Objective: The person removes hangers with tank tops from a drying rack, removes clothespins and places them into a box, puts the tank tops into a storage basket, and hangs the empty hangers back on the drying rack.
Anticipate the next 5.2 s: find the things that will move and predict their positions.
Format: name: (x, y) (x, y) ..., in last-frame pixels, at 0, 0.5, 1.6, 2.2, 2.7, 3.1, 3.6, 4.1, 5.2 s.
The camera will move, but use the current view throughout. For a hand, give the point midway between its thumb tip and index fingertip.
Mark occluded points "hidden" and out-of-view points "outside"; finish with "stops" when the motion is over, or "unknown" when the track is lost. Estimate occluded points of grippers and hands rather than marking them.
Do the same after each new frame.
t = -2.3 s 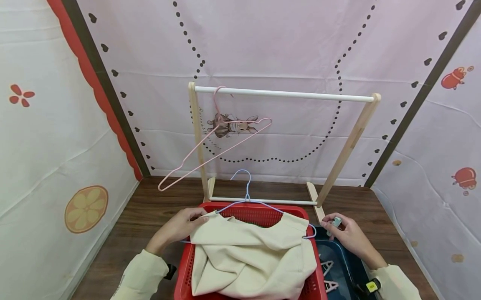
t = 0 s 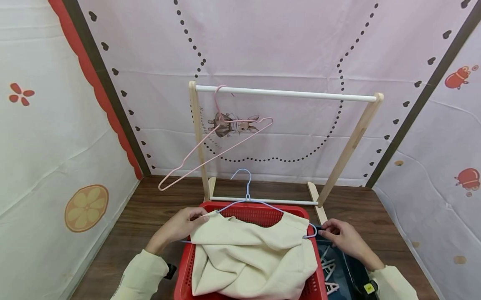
light blue wire hanger: (248, 201) (248, 201) (248, 201) (248, 201) (248, 200) (249, 201) (251, 200) (259, 199) (279, 194)
right hand: (309, 230) (305, 220) (288, 207) (269, 208) (265, 210) (265, 212) (268, 211) (278, 210) (296, 207)

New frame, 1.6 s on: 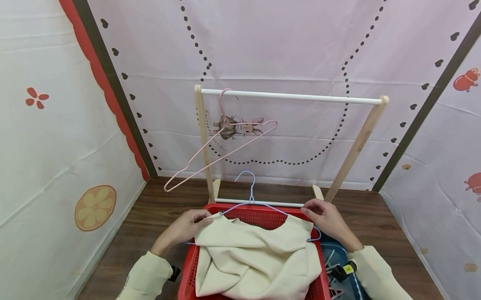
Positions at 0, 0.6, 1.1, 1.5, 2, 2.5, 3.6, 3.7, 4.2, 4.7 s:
light blue wire hanger: (252, 203) (252, 203) (252, 202) (253, 203) (255, 202) (262, 201) (283, 197) (284, 196) (290, 187) (291, 184)
right hand: (292, 209) (273, 210) (269, 212) (269, 214) (272, 213) (281, 212) (300, 210) (301, 209) (305, 207) (303, 206)

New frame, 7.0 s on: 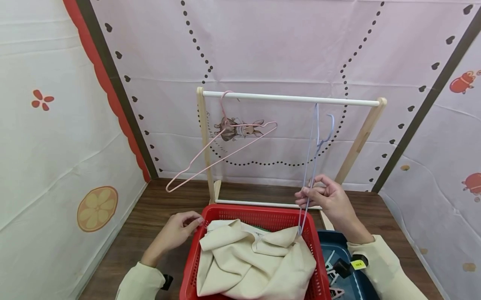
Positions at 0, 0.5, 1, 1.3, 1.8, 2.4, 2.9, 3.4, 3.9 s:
light blue wire hanger: (313, 163) (320, 162) (325, 157) (328, 153) (330, 152) (332, 155) stops
left hand: (195, 221) (192, 216) (194, 213) (195, 214) (198, 212) stops
right hand: (295, 188) (302, 181) (308, 168) (312, 164) (315, 162) (316, 163) (314, 166) stops

